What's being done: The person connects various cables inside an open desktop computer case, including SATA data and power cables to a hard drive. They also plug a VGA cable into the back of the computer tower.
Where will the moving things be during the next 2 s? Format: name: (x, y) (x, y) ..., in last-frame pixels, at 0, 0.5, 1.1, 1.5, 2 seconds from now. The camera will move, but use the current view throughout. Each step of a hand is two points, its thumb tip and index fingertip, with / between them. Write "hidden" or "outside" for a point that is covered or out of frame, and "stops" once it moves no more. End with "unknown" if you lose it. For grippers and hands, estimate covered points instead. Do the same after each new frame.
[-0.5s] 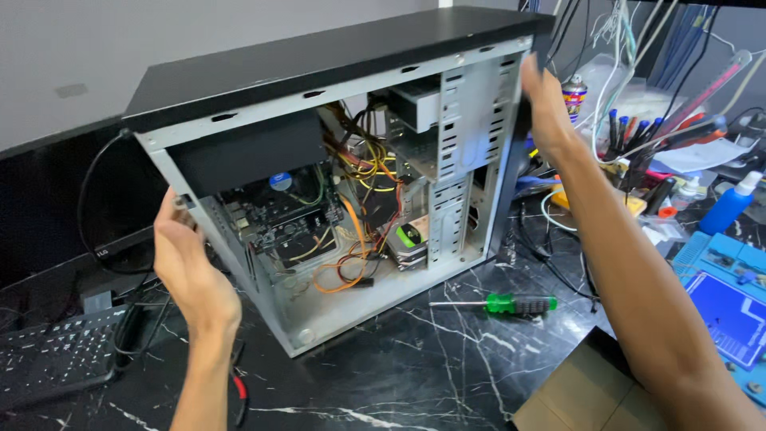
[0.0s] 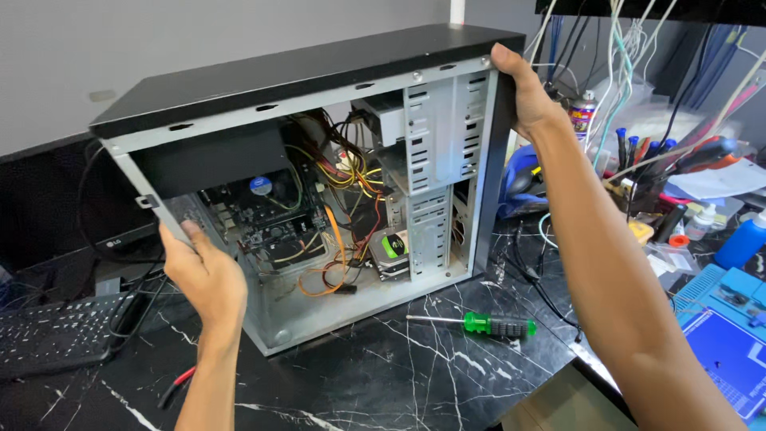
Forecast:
left hand: (183, 225)/(194, 222) (206, 242)/(168, 227) (253, 323)/(236, 308) (253, 331)/(238, 312) (252, 334)/(239, 318)
right hand: (498, 53)/(474, 69) (459, 128)/(482, 102) (457, 245)/(468, 219) (462, 248)/(472, 220) (463, 249)/(472, 221)

